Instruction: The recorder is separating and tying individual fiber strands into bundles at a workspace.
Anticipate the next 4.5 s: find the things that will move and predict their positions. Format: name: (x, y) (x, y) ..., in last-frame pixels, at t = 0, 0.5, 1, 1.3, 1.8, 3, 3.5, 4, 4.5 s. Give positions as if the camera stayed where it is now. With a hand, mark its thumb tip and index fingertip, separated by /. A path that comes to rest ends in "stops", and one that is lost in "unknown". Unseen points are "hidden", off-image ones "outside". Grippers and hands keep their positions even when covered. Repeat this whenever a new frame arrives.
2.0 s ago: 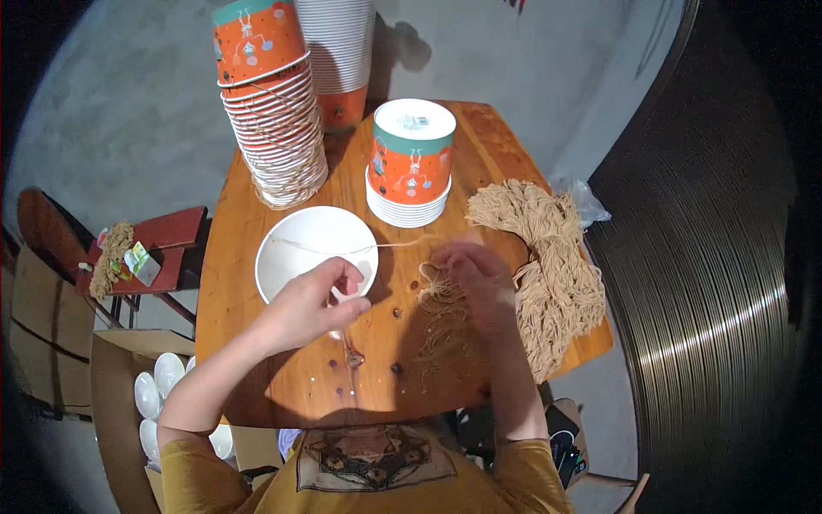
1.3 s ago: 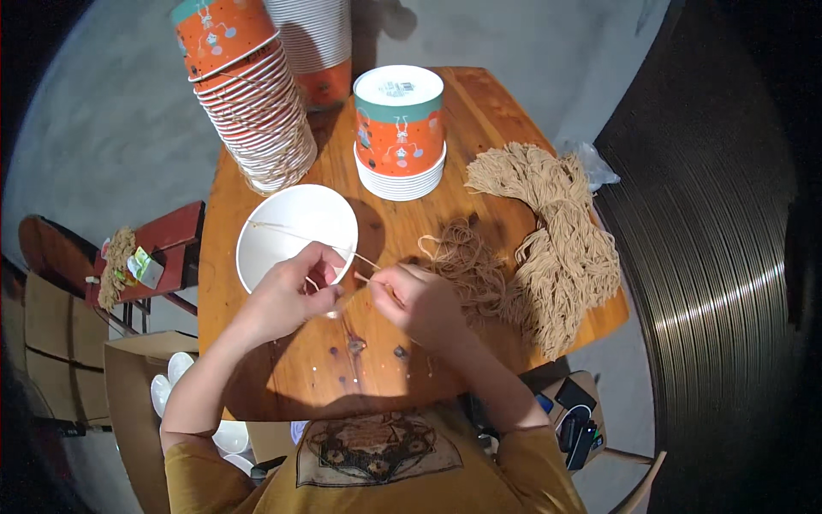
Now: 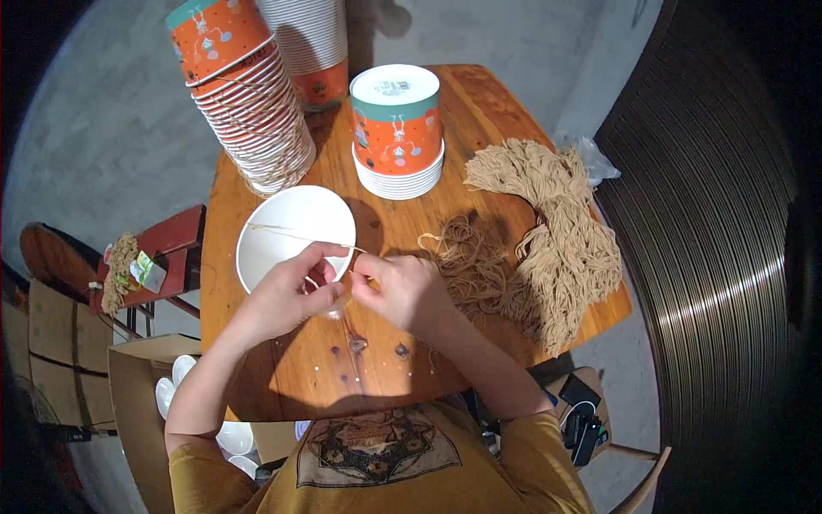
tan twine strand: (355, 249) (355, 245) (356, 219) (347, 228) (337, 241) (357, 232) (357, 242) (349, 244) (353, 232)
left hand: (335, 287)/(342, 258) (338, 263)/(336, 269) (346, 237)/(346, 241) (349, 266)/(353, 265) (361, 269)/(366, 264) (362, 264)/(367, 272) (357, 265)/(362, 263) (350, 279)/(353, 260) (350, 264)/(343, 251)
right hand: (362, 279)/(367, 275) (362, 276)/(364, 270) (376, 282)/(378, 277) (365, 289)/(365, 279) (359, 266)/(361, 257) (375, 259)/(379, 254) (358, 282)/(361, 275) (373, 270)/(370, 260) (361, 265)/(366, 259)

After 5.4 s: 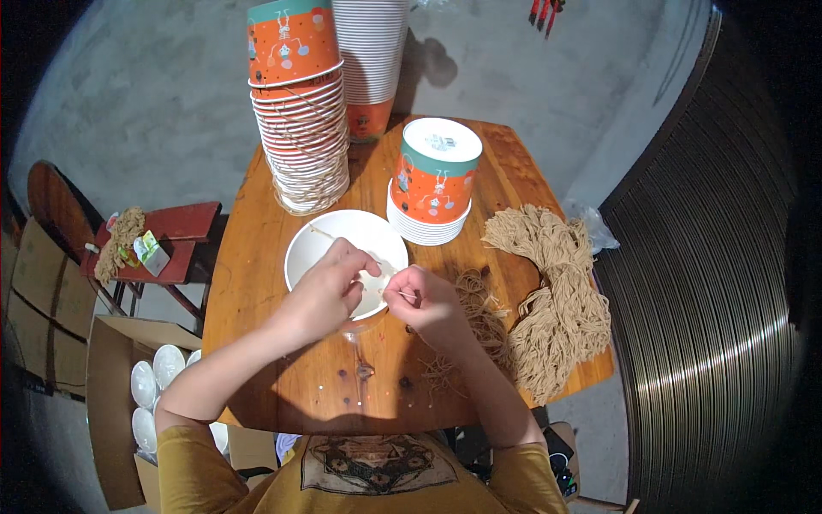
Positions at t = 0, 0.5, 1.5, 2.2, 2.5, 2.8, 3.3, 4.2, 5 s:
left hand: (362, 290)/(373, 275) (376, 296)/(372, 293) (380, 290)/(375, 267) (377, 293)/(373, 263) (380, 303)/(386, 262) (380, 297)/(382, 267) (382, 297)/(383, 269) (380, 294)/(384, 267) (369, 293)/(367, 289)

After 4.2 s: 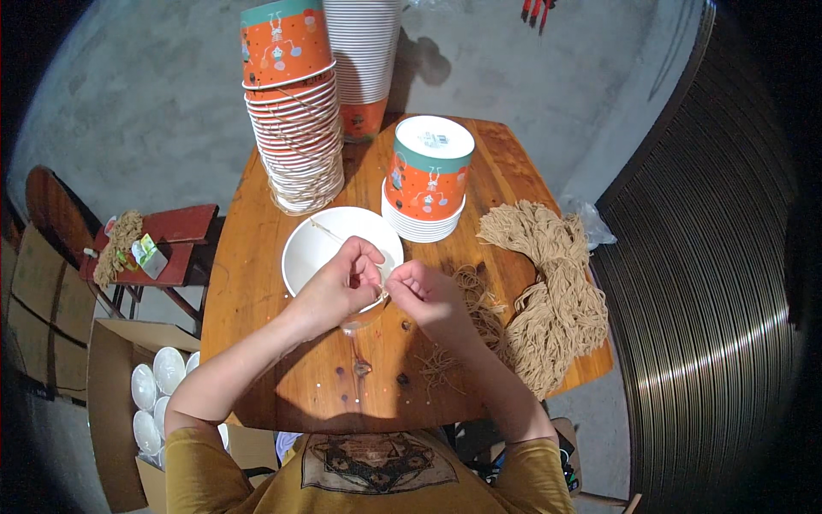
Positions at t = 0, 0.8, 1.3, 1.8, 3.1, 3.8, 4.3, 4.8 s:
orange paper bucket: (342, 261) (342, 261) (342, 261) (342, 261) (348, 271) (311, 292) outside (286, 33)
tan twine strand: (381, 275) (376, 266) (378, 267) (380, 266) (373, 245) (359, 316) hidden hidden
left hand: (376, 291)/(379, 263) (365, 290)/(363, 286) (365, 287)/(361, 286) (362, 287)/(357, 283) (329, 313)/(319, 314) (282, 267)/(296, 264) (121, 214)/(135, 192) (228, 287)/(236, 277)
right hand: (395, 285)/(395, 286) (393, 292)/(397, 290) (379, 304)/(388, 285) (386, 297)/(391, 292) (355, 277)/(362, 276) (377, 296)/(379, 281) outside/(311, 7) (336, 57)/(329, 72)

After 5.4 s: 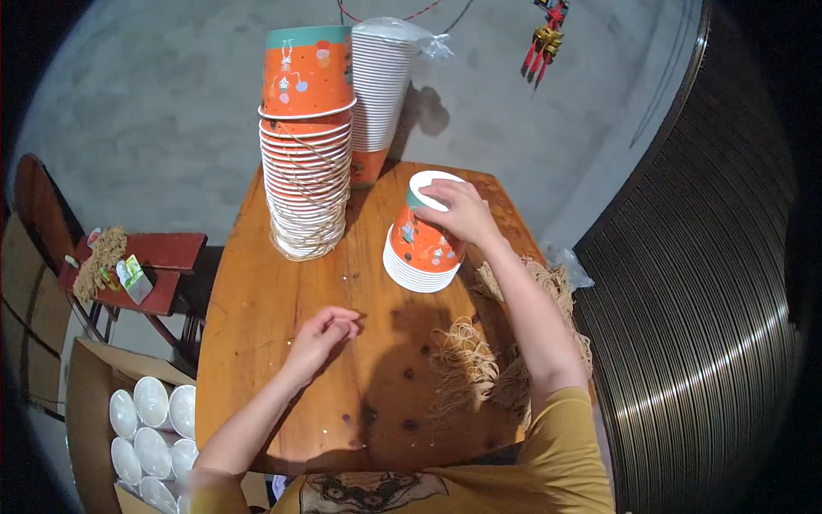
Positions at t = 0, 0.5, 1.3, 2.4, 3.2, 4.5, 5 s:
orange paper bucket: (430, 224) (459, 176) (333, 309) (341, 313) (341, 313) (341, 318) (348, 323)
tan twine strand: hidden hidden (439, 345) (482, 281) (469, 324) (395, 363) (373, 347)
left hand: (346, 323)/(355, 315) (402, 256)/(391, 232) (337, 368)/(350, 351) (488, 300)/(497, 268) (434, 342)/(430, 352) (338, 365)/(342, 349) (316, 339)/(325, 320)
right hand: (421, 215)/(426, 190) (452, 172)/(463, 148) (446, 357)/(448, 350) (500, 270)/(491, 268) (507, 282)/(502, 280) (399, 367)/(400, 368) (376, 351)/(380, 350)

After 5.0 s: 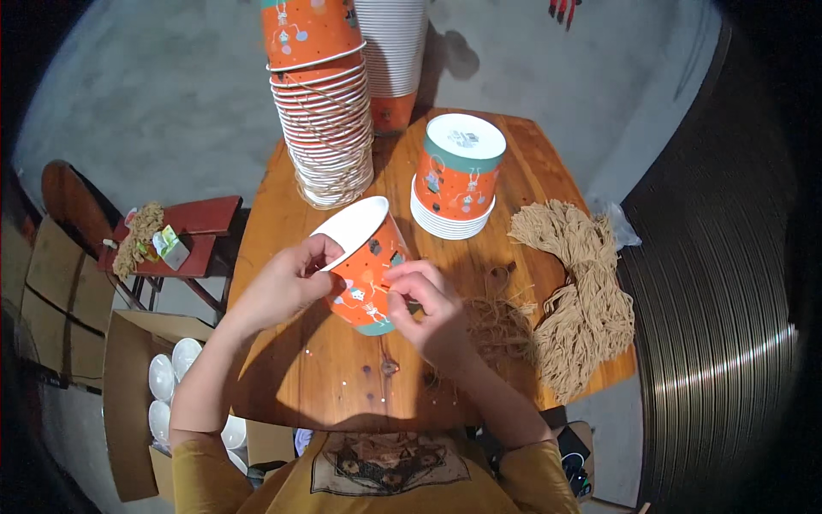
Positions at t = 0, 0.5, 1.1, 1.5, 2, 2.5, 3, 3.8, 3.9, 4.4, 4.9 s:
orange paper bucket: (362, 265) (356, 264) (354, 267) (352, 267) (350, 267) (344, 279) stops
tan twine strand: (392, 292) (387, 297) (395, 295) (391, 289) (397, 296) (401, 315) (398, 289) stops
left hand: (333, 283)/(342, 264) (346, 299)/(361, 273) (352, 308)/(366, 281) (356, 312)/(377, 270) (376, 301)/(389, 283) (377, 291)/(373, 287) (395, 285)/(394, 288) (397, 293)/(399, 292) (398, 292)/(402, 286) (392, 305)/(393, 282) (395, 299)/(401, 261)
right hand: (395, 296)/(399, 295) (396, 299)/(399, 299) (401, 298)/(404, 297) (399, 291)/(404, 291) (398, 299)/(404, 295) (405, 321)/(409, 315) (396, 292)/(399, 290) (393, 310)/(408, 310) (386, 313)/(402, 307) (410, 293)/(413, 287) (405, 294)/(411, 285)

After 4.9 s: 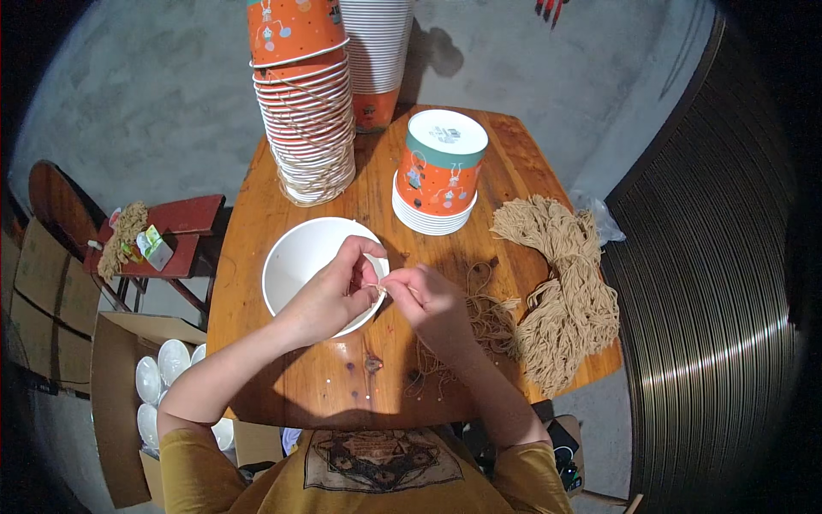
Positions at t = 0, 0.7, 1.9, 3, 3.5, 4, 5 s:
tan twine strand: (380, 287) (385, 294) (388, 292) (380, 281) (388, 290) (393, 290) (394, 303)
left hand: (375, 296)/(381, 257) (369, 292)/(366, 284) (370, 288)/(369, 285) (377, 290)/(374, 273) (371, 294)/(371, 287) (370, 290)/(369, 288) (369, 299)/(354, 289)
right hand: (385, 290)/(391, 280) (380, 295)/(389, 291) (382, 292)/(390, 290) (394, 291)/(392, 285) (399, 288)/(400, 283) (403, 292)/(404, 289) (408, 310)/(409, 304)

